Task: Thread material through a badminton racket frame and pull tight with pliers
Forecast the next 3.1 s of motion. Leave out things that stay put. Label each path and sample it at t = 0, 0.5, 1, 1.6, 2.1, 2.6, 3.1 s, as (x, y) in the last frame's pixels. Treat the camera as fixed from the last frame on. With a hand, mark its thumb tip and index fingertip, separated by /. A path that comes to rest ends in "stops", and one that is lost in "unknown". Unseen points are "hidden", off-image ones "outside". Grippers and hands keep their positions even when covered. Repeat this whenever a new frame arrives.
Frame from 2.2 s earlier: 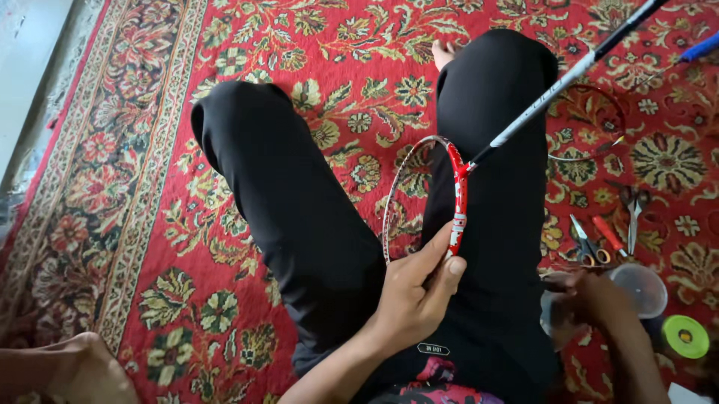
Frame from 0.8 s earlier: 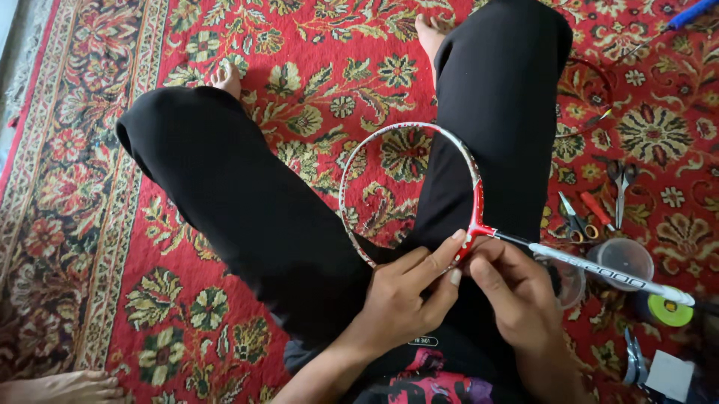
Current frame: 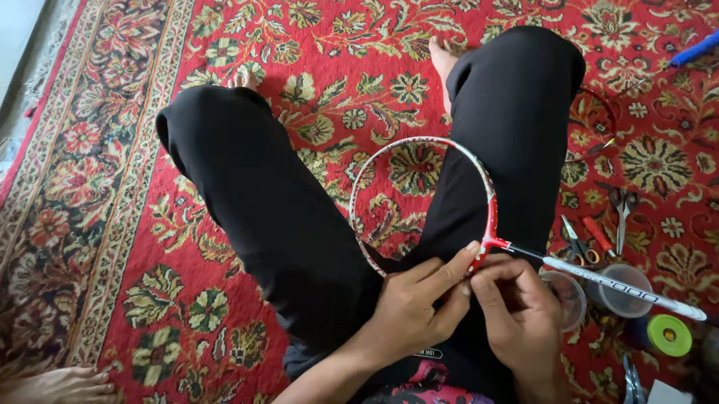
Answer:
left hand: (463, 280)/(475, 244) (477, 282)/(475, 245) (469, 277)/(470, 249) (478, 281)/(482, 249) (473, 284)/(482, 245) (473, 284)/(482, 245) (472, 290)/(483, 250)
right hand: (481, 278)/(483, 279) (510, 265)/(502, 275) (504, 280)/(505, 270) (509, 290)/(512, 281) (490, 288)/(510, 252) (491, 284)/(512, 255) (486, 278)/(489, 262)

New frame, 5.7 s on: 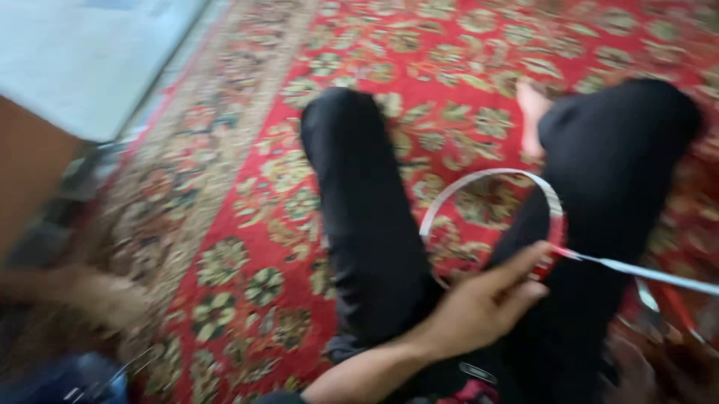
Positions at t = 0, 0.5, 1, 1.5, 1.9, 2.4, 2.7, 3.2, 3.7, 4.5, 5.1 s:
red and white unstrung badminton racket: (558, 250) (566, 279) (562, 287) (569, 305) (575, 316) (551, 285) (549, 287) (558, 289) (566, 291) (551, 307) (540, 332)
left hand: (539, 293)/(544, 247) (543, 314)/(555, 271) (544, 322)/(555, 277) (545, 336)/(562, 299) (552, 346)/(568, 306) (536, 324)/(537, 288) (534, 324)/(535, 288) (542, 323)/(546, 287) (549, 327)/(557, 286) (528, 322)/(536, 305) (526, 383)/(523, 342)
right hand: (687, 314)/(693, 310) (570, 329)/(576, 322) (555, 322)/(564, 313) (547, 329)/(552, 307) (559, 334)/(561, 323) (609, 365)/(609, 361) (615, 364)/(611, 373) (653, 375)/(650, 372) (626, 361)/(637, 357) (556, 357)/(551, 360) (535, 368)/(524, 364)

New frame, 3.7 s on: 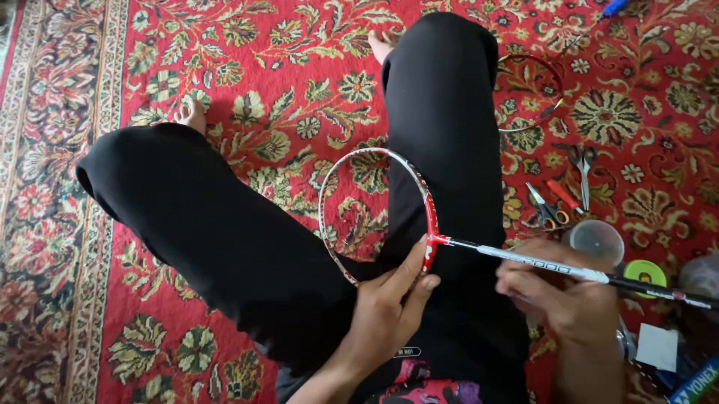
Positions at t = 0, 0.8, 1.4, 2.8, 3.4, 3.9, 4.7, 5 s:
red and white unstrung badminton racket: (435, 239) (419, 267) (425, 289) (413, 292) (416, 291) (421, 291) (415, 296) (414, 297)
left hand: (433, 279)/(425, 239) (407, 289)/(405, 271) (419, 350)/(403, 315) (415, 305)/(403, 311) (403, 302)/(399, 289) (400, 304)/(400, 289) (399, 307)/(397, 295) (395, 307)/(395, 297)
right hand: (499, 279)/(506, 271) (443, 307)/(443, 310) (437, 320)/(430, 318) (461, 312)/(453, 299) (427, 317)/(430, 309) (430, 313)/(461, 290) (425, 318)/(456, 302) (424, 316)/(455, 300)

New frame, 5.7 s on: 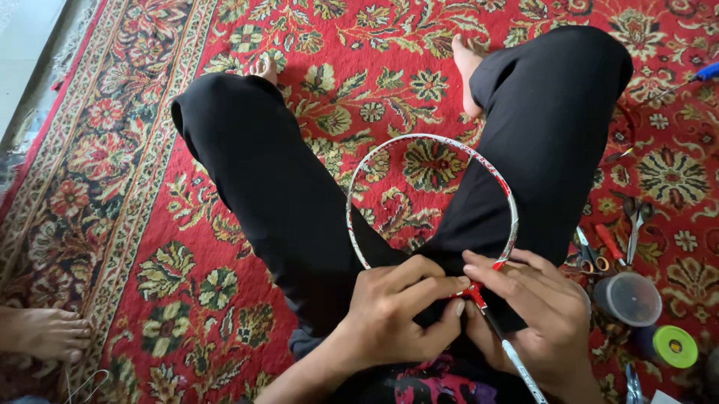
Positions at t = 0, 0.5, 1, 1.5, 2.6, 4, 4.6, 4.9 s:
red and white unstrung badminton racket: (473, 291) (469, 289) (469, 290) (468, 290) (465, 290) (545, 235) (503, 161) (514, 174)
left hand: (458, 295)/(463, 285) (457, 292)/(460, 285) (450, 293)/(458, 285) (448, 292)/(453, 288) (421, 300)/(413, 298) (521, 284)/(515, 277) (491, 255)/(500, 208) (491, 269)/(502, 226)
right hand: (466, 296)/(465, 270) (466, 293)/(462, 272) (458, 295)/(461, 277) (460, 290)/(461, 279) (442, 299)/(459, 284) (567, 295)/(565, 304) (549, 304)/(552, 310) (590, 269)/(585, 267)

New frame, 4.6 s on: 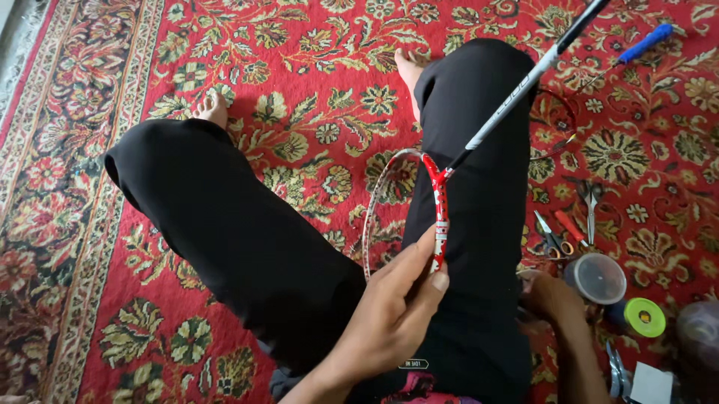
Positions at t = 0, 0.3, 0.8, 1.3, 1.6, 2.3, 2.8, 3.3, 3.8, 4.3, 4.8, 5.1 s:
red and white unstrung badminton racket: (439, 178) (453, 188) (462, 175) (453, 170) (453, 171) (451, 169) (449, 174) (438, 157) (445, 163) stops
left hand: (442, 274)/(445, 224) (447, 286)/(451, 241) (450, 289)/(451, 246) (435, 293)/(442, 255) (430, 296)/(441, 257) (432, 296)/(437, 256) (433, 290)/(431, 260) (432, 288)/(433, 245) (434, 297)/(443, 253) (438, 296)/(444, 252) (441, 301)/(448, 258) (448, 297)/(441, 278)
right hand: (525, 296)/(529, 302) (552, 260)/(548, 258) (510, 296)/(508, 289) (463, 295)/(463, 289) (449, 298)/(449, 292) (441, 287)/(442, 286) (482, 285)/(491, 282) (468, 303)/(474, 295) (449, 301)/(452, 296) (450, 297)/(453, 292) (443, 289)/(446, 291) (541, 251)/(541, 253)

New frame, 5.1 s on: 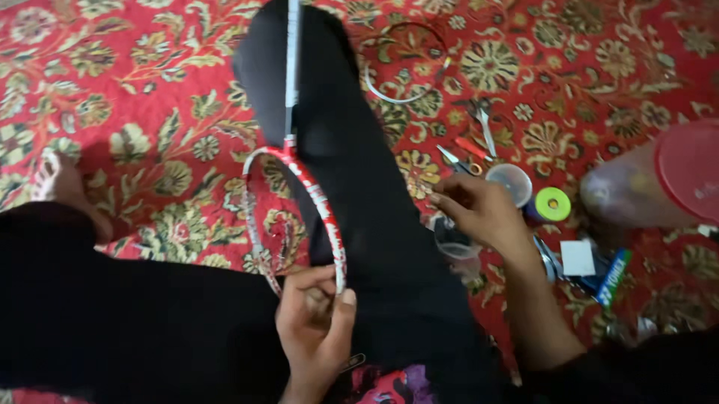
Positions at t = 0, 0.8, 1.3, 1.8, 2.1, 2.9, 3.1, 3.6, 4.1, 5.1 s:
red and white unstrung badminton racket: (289, 154) (280, 148) (277, 148) (267, 151) (269, 153) (255, 163) (252, 165) (260, 165) (251, 167) (270, 159)
left hand: (348, 290)/(336, 273) (345, 282)/(331, 268) (340, 292)/(326, 271) (316, 301)/(312, 279) (315, 301)/(308, 279) (328, 307)/(305, 284) (318, 304)/(300, 287) (314, 296)/(301, 287) (298, 325)/(304, 282) (311, 317)/(308, 280)
right hand: (433, 197)/(436, 197) (468, 220)/(479, 225) (469, 239)/(477, 243) (334, 308)/(346, 310) (335, 302)/(346, 303) (357, 286)/(368, 291) (374, 270)/(383, 271) (367, 292)/(363, 285) (346, 295)/(342, 291) (339, 286)/(344, 278)

